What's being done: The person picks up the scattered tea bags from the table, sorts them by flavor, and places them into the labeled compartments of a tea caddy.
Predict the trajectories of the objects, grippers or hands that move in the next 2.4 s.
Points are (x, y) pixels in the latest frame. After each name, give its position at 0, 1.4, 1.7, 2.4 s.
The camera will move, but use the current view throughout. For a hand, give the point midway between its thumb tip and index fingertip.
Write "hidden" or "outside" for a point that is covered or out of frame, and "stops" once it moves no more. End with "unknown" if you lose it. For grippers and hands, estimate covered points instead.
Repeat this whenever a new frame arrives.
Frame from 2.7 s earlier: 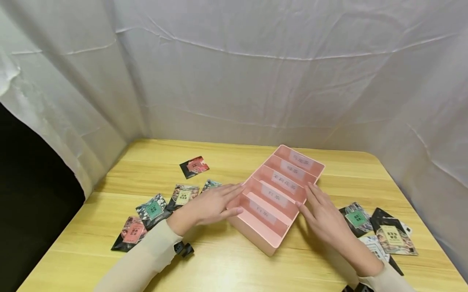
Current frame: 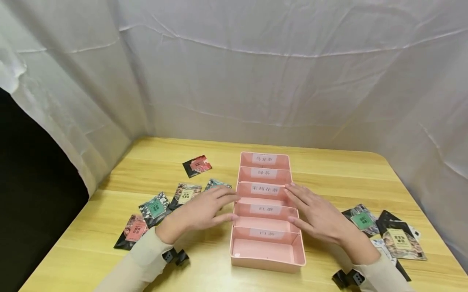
left hand: (240, 207) (217, 186) (217, 186) (219, 175)

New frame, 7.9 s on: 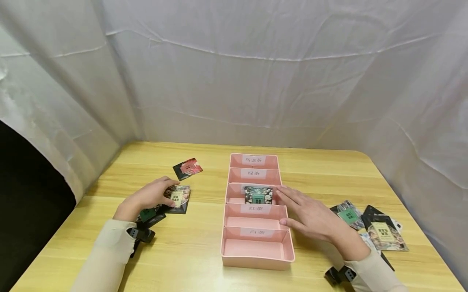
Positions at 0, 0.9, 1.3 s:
yellow-label tea bag: (177, 199) (187, 183) (200, 170)
left hand: (179, 193) (186, 176) (197, 163)

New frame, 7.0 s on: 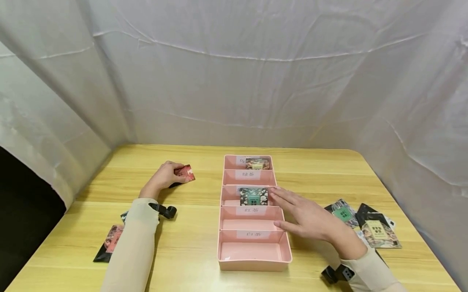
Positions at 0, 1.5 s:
red and black tea bag: (184, 174) (191, 168)
left hand: (188, 172) (192, 164)

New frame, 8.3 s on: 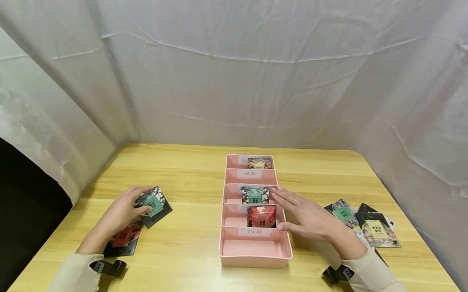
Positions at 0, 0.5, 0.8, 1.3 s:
teal floral tea bag: (154, 205) (166, 194) (175, 188) (198, 178)
left hand: (155, 197) (169, 183) (179, 177) (201, 169)

